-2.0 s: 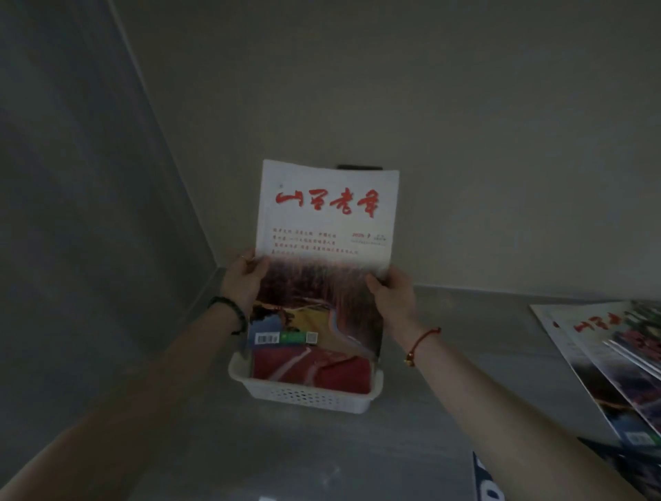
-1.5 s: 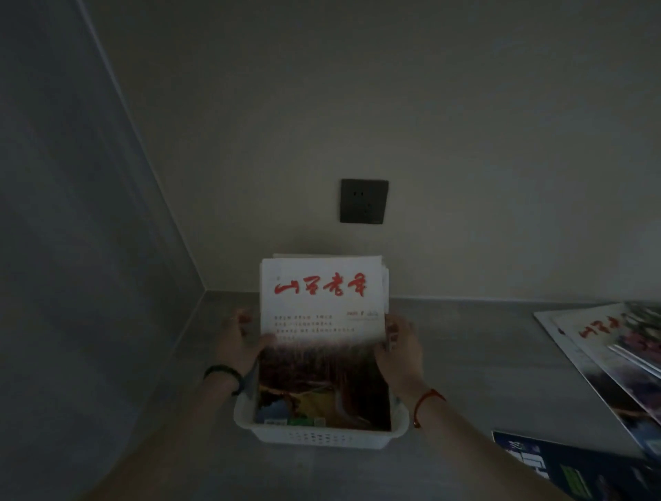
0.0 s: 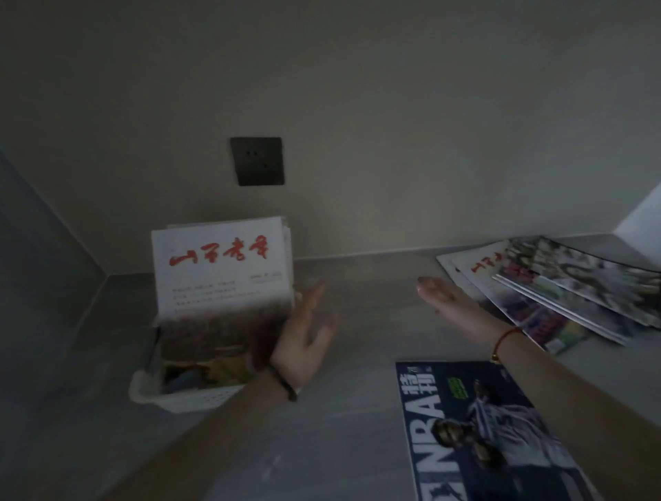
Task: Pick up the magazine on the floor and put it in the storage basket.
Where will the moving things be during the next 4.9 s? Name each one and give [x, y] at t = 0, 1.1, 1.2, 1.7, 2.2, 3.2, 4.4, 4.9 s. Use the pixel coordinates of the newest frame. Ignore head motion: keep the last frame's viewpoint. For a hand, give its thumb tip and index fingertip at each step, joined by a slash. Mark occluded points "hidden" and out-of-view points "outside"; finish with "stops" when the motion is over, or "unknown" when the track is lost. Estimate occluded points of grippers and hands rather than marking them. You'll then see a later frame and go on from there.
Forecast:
dark blue NBA magazine: [491, 436] [498, 420] [490, 410] [434, 358] [229, 252] [234, 310] hidden hidden
left hand: [335, 311]/[328, 279] [489, 495]/[499, 484] [468, 466]/[490, 454] [464, 328]/[448, 319] [149, 263]/[124, 234] [173, 296]/[159, 281] [546, 319]/[544, 311] [586, 312]/[585, 313]
right hand: [415, 286]/[415, 280] [495, 401]/[490, 356] [492, 397]/[488, 357] [430, 347]/[415, 355] [283, 240]/[289, 237] [296, 300]/[305, 295] outside/[646, 300] [657, 307]/[648, 292]

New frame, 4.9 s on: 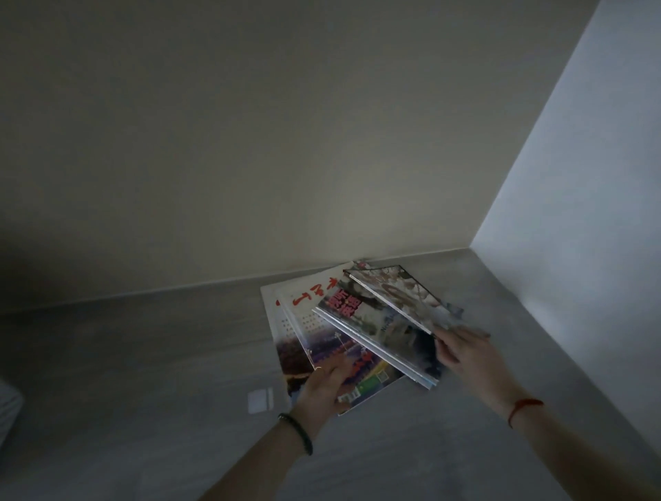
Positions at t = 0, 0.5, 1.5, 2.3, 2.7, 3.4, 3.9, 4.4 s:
black-bordered magazine with woman in white: [413, 300] [319, 356] outside outside outside stops
magazine with pink title and woman in blue: [380, 329] [380, 329] [380, 329] [380, 329] [380, 329] [389, 318] [323, 344] [107, 301]
left hand: [352, 360]/[357, 360] [287, 370]/[297, 352] outside outside [241, 359]/[233, 324] [361, 363]/[358, 352] [311, 355]/[314, 346] outside/[3, 325]
right hand: [441, 346]/[432, 329] [300, 423]/[294, 391] outside [62, 370]/[76, 338] [339, 381]/[348, 348] [410, 371]/[408, 357] [316, 395]/[307, 377] [133, 326]/[133, 305]

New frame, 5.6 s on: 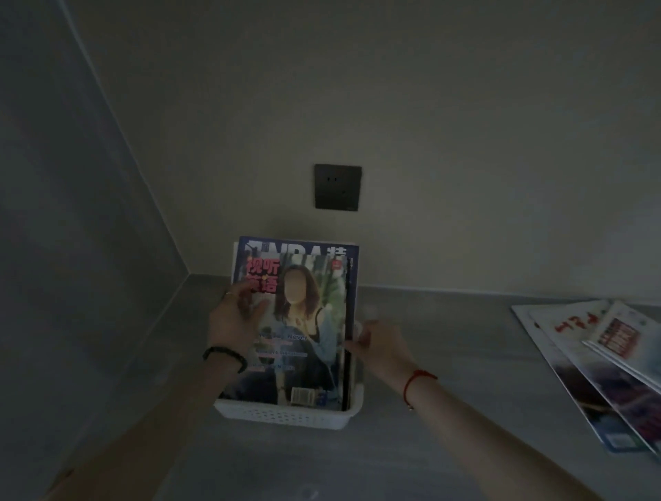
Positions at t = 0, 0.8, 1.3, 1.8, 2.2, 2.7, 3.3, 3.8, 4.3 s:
magazine with pink title and woman in blue: [289, 331] hidden hidden hidden [301, 352] [301, 352] hidden hidden hidden
Special Focus magazine with blue and red cover: [632, 346] [632, 346] [653, 374] [618, 394] [571, 351] [323, 254] [293, 329] [292, 331] [323, 331]
left hand: [265, 300]/[253, 286] [615, 371]/[604, 365] outside/[658, 391] outside/[656, 393] [595, 354]/[587, 330] [298, 260]/[291, 249] [252, 329]/[242, 313] [293, 318]/[284, 296] [538, 354]/[520, 326]
right hand: [343, 341]/[358, 352] outside outside outside outside/[655, 320] [372, 276]/[368, 272] [327, 334]/[321, 330] [366, 332]/[364, 324] [627, 391]/[633, 373]

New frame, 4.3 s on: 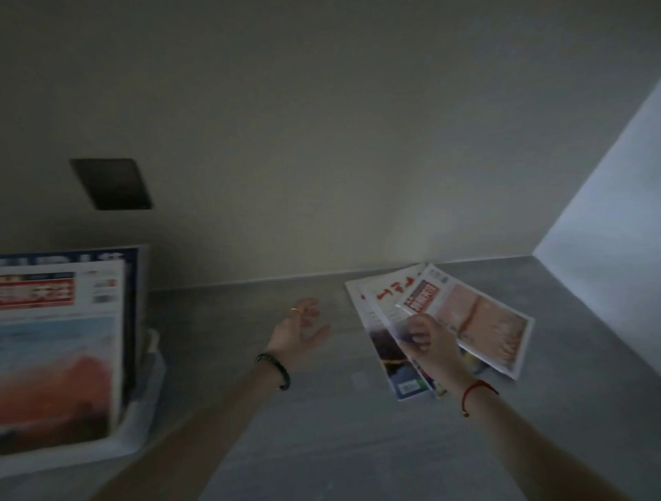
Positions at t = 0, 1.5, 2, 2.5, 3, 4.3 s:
Special Focus magazine with pink field cover: [470, 320] [357, 298] [81, 275] [77, 351] [49, 356] hidden
white magazine with red calligraphy and purple cover: [403, 315] [403, 315] [403, 315] [403, 315] [403, 315] [436, 327]
left hand: [327, 327]/[317, 303] [343, 310]/[337, 296] outside [2, 362]/outside [34, 344]/[15, 336] [423, 343]/[426, 344]
right hand: [400, 344]/[403, 327] [382, 323]/[387, 292] [98, 311]/[98, 304] [98, 367]/[90, 361] [145, 340]/[154, 363] [460, 359]/[473, 331]

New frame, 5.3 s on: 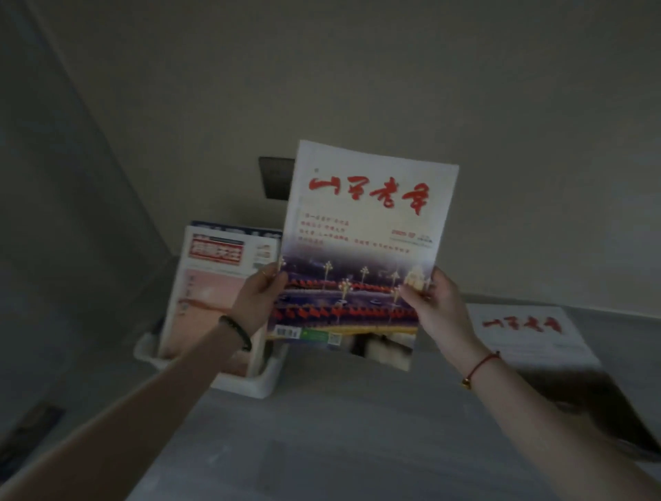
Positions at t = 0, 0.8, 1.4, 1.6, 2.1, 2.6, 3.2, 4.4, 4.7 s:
dark blue NBA magazine: [238, 227] hidden hidden hidden hidden [215, 224] [228, 223] [290, 266] [290, 266]
white magazine with red calligraphy and purple cover: [359, 253] [256, 301] [257, 315] [255, 311] [250, 300] [250, 303] [252, 302] [222, 305] [222, 305]
left hand: [285, 277]/[296, 274] [166, 315]/[160, 304] [204, 270]/[205, 265] [201, 274]/[196, 260] [181, 275]/[186, 257] [189, 282]/[190, 264] [198, 293]/[194, 271] [421, 336]/[409, 309] [505, 393]/[502, 390]
right hand: [397, 286]/[402, 270] [241, 314]/[249, 292] [248, 289]/[257, 276] [243, 289]/[253, 272] [240, 290]/[258, 265] [242, 297]/[256, 277] [247, 319]/[267, 286] [462, 372]/[489, 339] [544, 445]/[560, 399]

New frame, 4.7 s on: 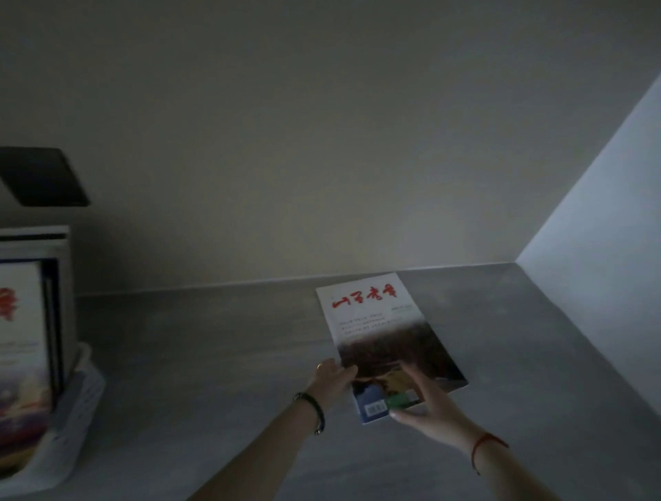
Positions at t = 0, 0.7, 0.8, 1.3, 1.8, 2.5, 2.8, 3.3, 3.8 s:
dark blue NBA magazine: [52, 300] [52, 300] [52, 300] hidden hidden hidden hidden outside outside
white magazine with red calligraphy and forest cover: [387, 343] [389, 320] [379, 309] [99, 244] [88, 344] [106, 364] [96, 362] [91, 374] [95, 369]
bunch of white-edged magazines: [41, 240] [41, 240] [41, 240] [41, 240] [41, 240] [41, 240] outside outside outside
left hand: [355, 370]/[354, 367] [346, 356]/[354, 348] [313, 353]/[322, 348] outside outside outside outside outside outside
right hand: [386, 409]/[398, 359] [429, 343]/[440, 322] [406, 327]/[412, 307] [62, 283]/[68, 263] outside/[4, 349] outside/[24, 311] outside/[13, 302] outside/[18, 325] outside/[12, 327]

